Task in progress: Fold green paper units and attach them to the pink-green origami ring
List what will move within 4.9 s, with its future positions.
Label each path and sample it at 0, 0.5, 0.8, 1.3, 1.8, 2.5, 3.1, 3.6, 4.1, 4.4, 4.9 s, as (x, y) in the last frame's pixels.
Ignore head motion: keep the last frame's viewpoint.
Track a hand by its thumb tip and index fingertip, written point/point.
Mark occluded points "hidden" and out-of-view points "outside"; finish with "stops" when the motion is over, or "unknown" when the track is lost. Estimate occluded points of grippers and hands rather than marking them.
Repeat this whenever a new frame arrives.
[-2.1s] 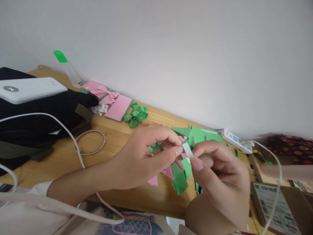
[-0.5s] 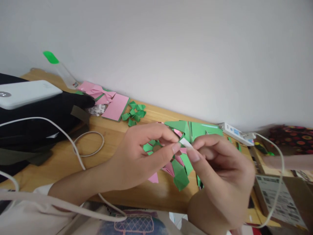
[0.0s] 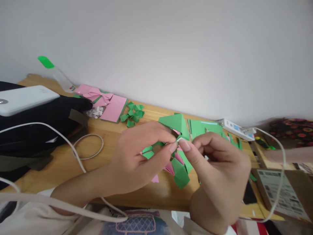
folded green paper unit: (178, 125) (183, 122) (188, 124) (182, 127) (194, 119) (168, 148) (171, 150) (169, 149) (171, 150) (176, 142) (178, 139)
small white tape strip: (182, 140) (181, 133) (180, 135) (176, 139) (195, 130) (177, 148) (175, 147) (173, 147) (175, 145) (177, 141) (179, 138)
left hand: (176, 143)/(181, 153) (173, 139)/(181, 144) (178, 142)/(175, 141) (172, 136)/(168, 142) (173, 138)/(182, 142) (175, 136)/(168, 142) (170, 144)/(171, 156) (170, 140)/(166, 163) (171, 143)/(164, 174) (171, 141)/(171, 167) (171, 146)/(179, 152)
right hand: (179, 143)/(190, 158) (181, 135)/(182, 140) (184, 137)/(186, 152) (175, 142)/(178, 150) (199, 129)/(196, 145) (180, 141)/(178, 151) (180, 146)/(179, 144) (181, 151)/(176, 150) (185, 148)/(180, 151) (182, 147)/(180, 145) (182, 147)/(182, 143)

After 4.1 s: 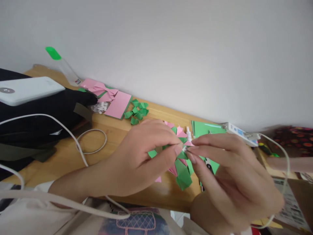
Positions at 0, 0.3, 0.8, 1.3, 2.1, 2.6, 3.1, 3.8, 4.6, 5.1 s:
folded green paper unit: (181, 152) (186, 144) (187, 141) (187, 142) (188, 141) (189, 139) (190, 144) (189, 143) (185, 133) (189, 148)
small white tape strip: (185, 148) (187, 143) (189, 140) (189, 141) (189, 142) (190, 143) (192, 144) (191, 145) (194, 148) (196, 151)
left hand: (182, 145)/(172, 176) (182, 143)/(180, 169) (180, 148)/(188, 155) (181, 148)/(190, 155) (179, 151)/(185, 150) (183, 152)/(192, 148) (185, 150)/(191, 155) (184, 149)/(193, 156) (184, 150)/(190, 147) (185, 145)/(190, 160)
right hand: (195, 152)/(191, 155) (192, 150)/(191, 148) (191, 150)/(192, 146) (190, 149)/(191, 145) (191, 146)/(193, 145) (191, 148)/(193, 150) (193, 150)/(194, 153) (191, 149)/(192, 152) (193, 148)/(192, 152) (197, 155)/(199, 165)

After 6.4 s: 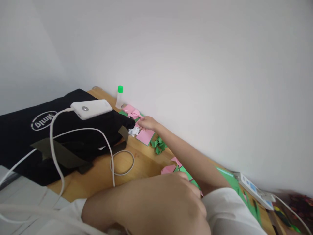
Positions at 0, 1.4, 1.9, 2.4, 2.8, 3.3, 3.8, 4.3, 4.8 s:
folded green paper unit: hidden hidden hidden hidden (215, 189) (233, 213) (232, 216) (236, 218) outside
right hand: (133, 126)/(135, 125) (141, 128)/(141, 124) (133, 128)/(133, 125) (158, 122)/(152, 121) (234, 176)/(225, 182) (236, 206)/(240, 219) (232, 209)/(239, 221) (244, 217)/(246, 226) outside

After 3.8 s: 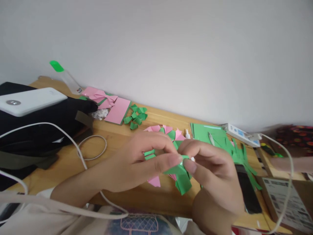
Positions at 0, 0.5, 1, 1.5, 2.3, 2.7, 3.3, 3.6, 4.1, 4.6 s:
folded green paper unit: (177, 166) (178, 167) (185, 190) (133, 199) (137, 194) (129, 202) (123, 182) (130, 178) (134, 176) (133, 178)
pink-green origami ring: (166, 155) (166, 155) (166, 155) (166, 155) (161, 155) (157, 160) (157, 165) stops
left hand: (181, 155)/(174, 174) (179, 150)/(174, 171) (197, 180)/(169, 184) (136, 196)/(126, 189) (137, 192)/(136, 190) (129, 197)/(129, 197) (123, 179)/(129, 173) (129, 176)/(136, 171) (131, 174)/(138, 168) (131, 176)/(139, 170)
right hand: (181, 159)/(185, 169) (188, 163)/(189, 173) (204, 199)/(191, 196) outside/(182, 232) (173, 178)/(170, 170) (146, 184)/(147, 177) (151, 170)/(143, 174) (149, 169)/(145, 174) (151, 169)/(148, 174) (151, 169)/(149, 175)

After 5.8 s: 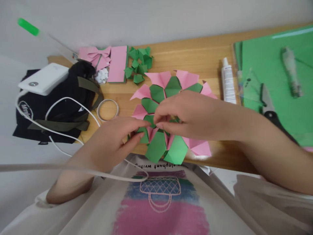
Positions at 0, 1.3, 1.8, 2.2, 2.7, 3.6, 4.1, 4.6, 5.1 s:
folded green paper unit: (143, 135) (141, 138) (139, 143) (140, 146) (141, 144) (143, 141) stops
pink-green origami ring: (172, 116) (171, 120) (168, 124) (168, 128) (169, 127) (170, 125) (170, 124) stops
left hand: (143, 132)/(151, 129) (137, 136)/(147, 130) (136, 141)/(148, 136) (138, 144)/(148, 140) (140, 143)/(149, 136) (141, 141)/(150, 133) (141, 139)/(149, 133) (142, 139)/(149, 134) (143, 141)/(151, 132)
right hand: (162, 123)/(164, 131) (155, 131)/(163, 139) (153, 140)/(160, 147) (153, 141)/(157, 146) (156, 140)/(154, 146) (156, 140)/(158, 145) (157, 139)/(160, 145) (154, 139)/(159, 144) (154, 140)/(158, 144)

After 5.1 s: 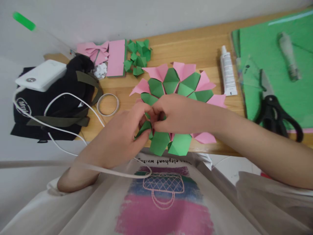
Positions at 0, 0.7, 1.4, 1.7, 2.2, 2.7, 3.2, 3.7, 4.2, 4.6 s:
folded green paper unit: (145, 129) (144, 127) (144, 125) (143, 122) (144, 123) (141, 122) (147, 133) (145, 132) (169, 149) (191, 159)
pink-green origami ring: (175, 109) (179, 110) (179, 109) (179, 108) (181, 107) (179, 110) (181, 111) (179, 112) (186, 120) (192, 123)
left hand: (145, 129)/(153, 119) (144, 129)/(154, 119) (147, 126)/(154, 115) (148, 123)/(153, 114) (155, 118)/(155, 121) (151, 117)/(153, 119) (159, 120)/(156, 130) (148, 116)/(157, 126) (167, 129)/(172, 145) (189, 143)/(193, 155)
right hand: (157, 128)/(162, 131) (157, 126)/(162, 127) (159, 122)/(163, 126) (166, 114)/(163, 124) (190, 122)/(180, 130) (213, 129)/(205, 134) (213, 152)/(214, 162) (205, 142)/(206, 147) (212, 141)/(211, 142) (210, 142)/(213, 134)

